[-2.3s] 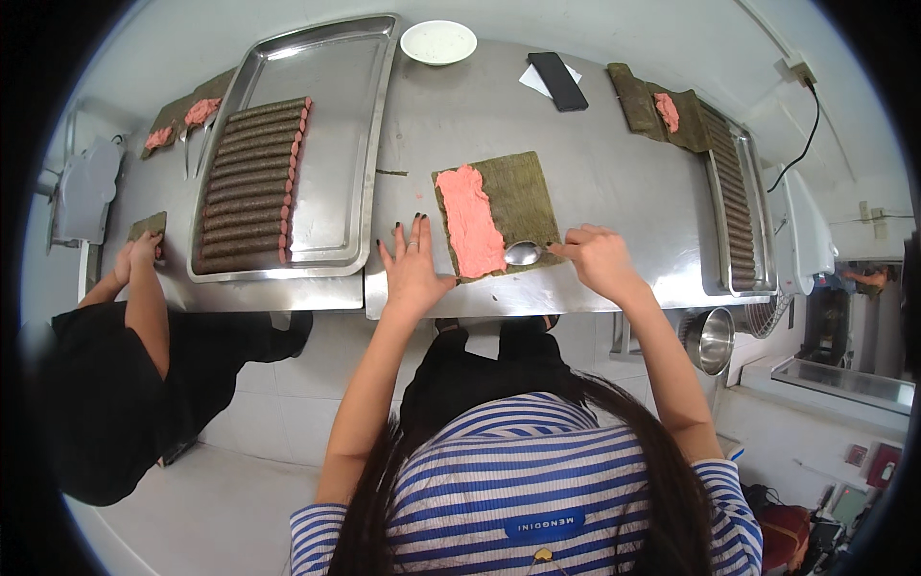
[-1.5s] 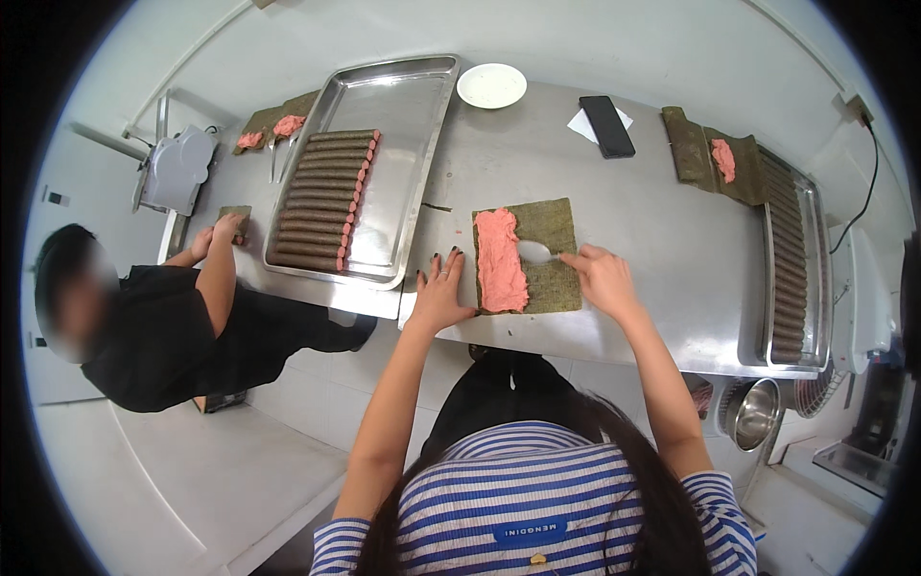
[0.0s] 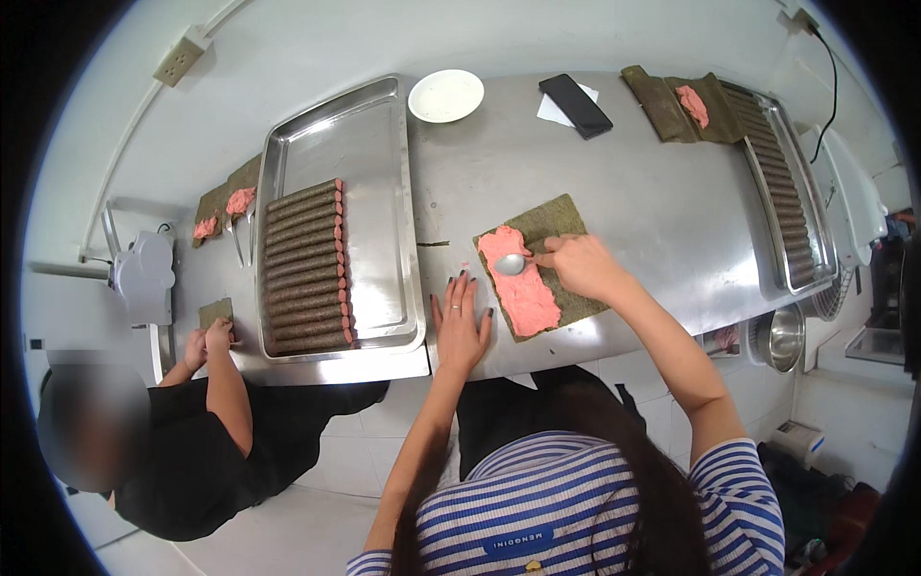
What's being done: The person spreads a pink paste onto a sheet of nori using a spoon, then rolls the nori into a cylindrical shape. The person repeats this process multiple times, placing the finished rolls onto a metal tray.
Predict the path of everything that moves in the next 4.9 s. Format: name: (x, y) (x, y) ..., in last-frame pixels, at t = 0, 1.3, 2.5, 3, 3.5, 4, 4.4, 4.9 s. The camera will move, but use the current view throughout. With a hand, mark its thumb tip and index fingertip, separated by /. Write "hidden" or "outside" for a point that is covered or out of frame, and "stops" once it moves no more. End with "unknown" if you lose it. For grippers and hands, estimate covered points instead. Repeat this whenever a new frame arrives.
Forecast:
metal spoon: (530, 261) (534, 225) (539, 234) (526, 216) (526, 215) (530, 213) (508, 222) (538, 226)
left hand: (485, 311)/(473, 280) (479, 296)/(486, 271) (480, 300)/(486, 275) (480, 295)/(485, 270) stops
right hand: (562, 265)/(539, 259) (554, 226)/(548, 228) (569, 231)/(546, 229) (550, 214)/(530, 216) (562, 210)/(540, 213) (560, 206)/(535, 210) (541, 207)/(517, 217) (571, 215)/(547, 219)

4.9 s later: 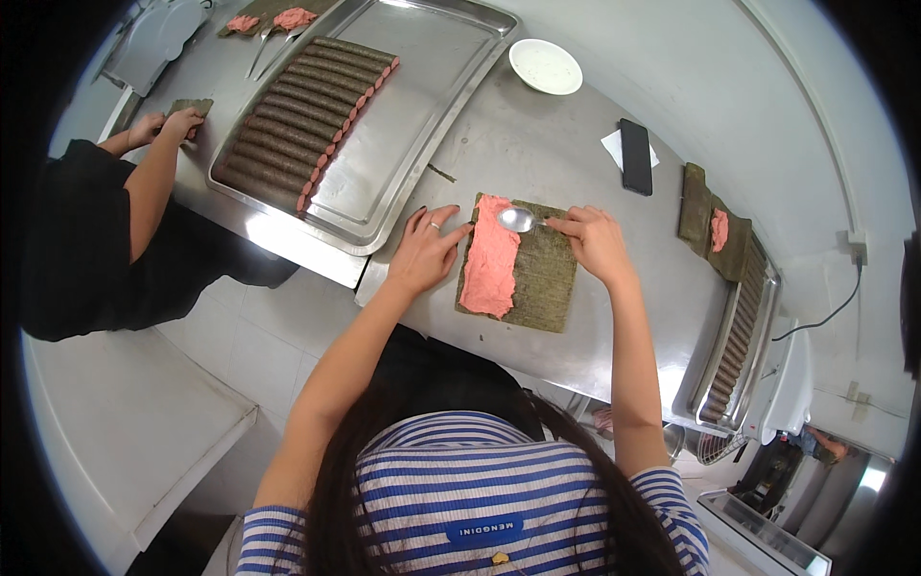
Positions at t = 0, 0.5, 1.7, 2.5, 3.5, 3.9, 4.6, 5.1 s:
metal spoon: (538, 222) (547, 208) (520, 205) (517, 270) (525, 254) (515, 268) (513, 220) (516, 258)
left hand: (448, 245)/(469, 227) (450, 244)/(470, 227) (449, 245)/(470, 227) (448, 245)/(469, 227) (452, 245)/(463, 226) (446, 273)/(450, 240) (452, 286)/(448, 254) (451, 283)/(447, 257)
right hand: (573, 233)/(551, 222) (573, 217)/(554, 209) (548, 227)/(527, 211) (551, 282)/(527, 270) (553, 273)/(533, 257) (549, 288)/(526, 273) (536, 237)/(522, 221) (542, 281)/(522, 263)

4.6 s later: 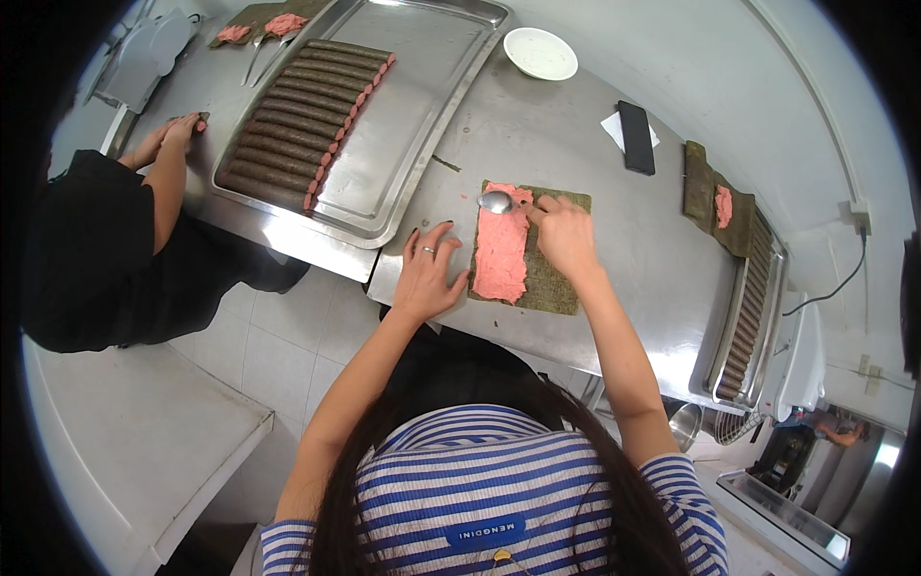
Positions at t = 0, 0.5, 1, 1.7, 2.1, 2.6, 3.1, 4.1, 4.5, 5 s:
metal spoon: (520, 206) (525, 244) (548, 234) (523, 289) (507, 303) (506, 308) (524, 279) (525, 286) (514, 299) (538, 303)
right hand: (543, 221)/(529, 207) (553, 264)/(531, 247) (575, 256)/(558, 240) (546, 322)/(535, 294) (523, 333)/(514, 306) (527, 333)/(514, 310) (560, 284)/(535, 276) (562, 289)/(536, 278) (539, 322)/(524, 301) (560, 326)/(549, 309)

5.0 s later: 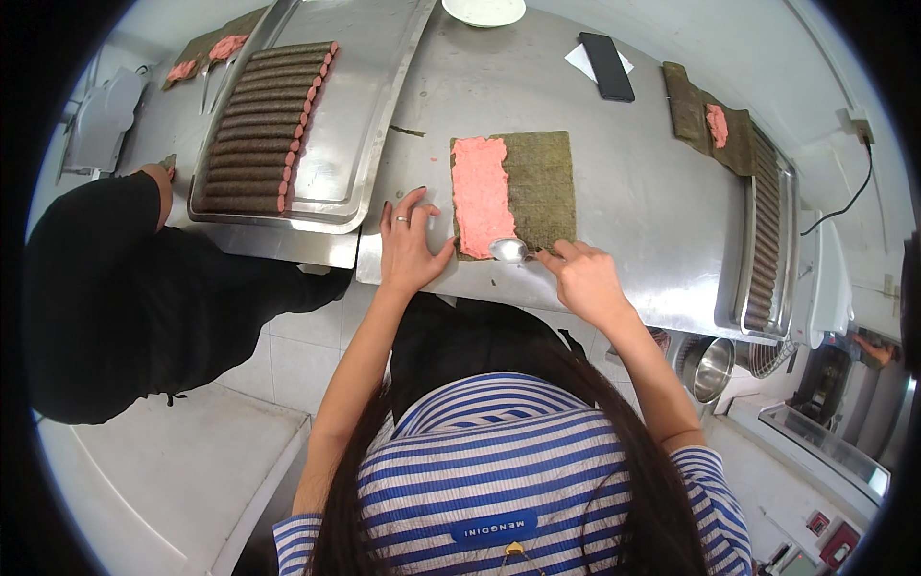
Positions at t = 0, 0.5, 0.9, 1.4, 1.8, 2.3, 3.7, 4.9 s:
metal spoon: (534, 253) (535, 252) (556, 241) (520, 185) (515, 146) (519, 240) (539, 245) (507, 142)
right hand: (562, 274)/(547, 258) (570, 265)/(549, 254) (590, 262)/(568, 249) (556, 189)/(533, 183) (549, 156)/(527, 147) (555, 239)/(526, 233) (571, 258)/(549, 245) (540, 150)/(517, 141)

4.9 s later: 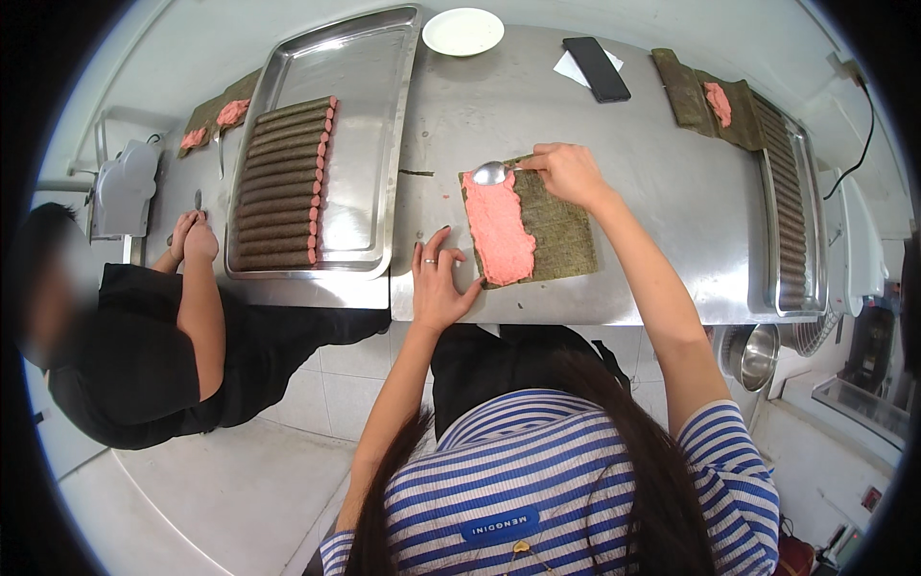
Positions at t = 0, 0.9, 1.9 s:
metal spoon: (512, 167) (557, 243) (557, 243)
left hand: (478, 281)/(459, 259) (472, 280)/(458, 258) (459, 269)/(446, 246)
right hand: (546, 169)/(523, 164) (591, 247)/(594, 241) (627, 158)/(642, 146)

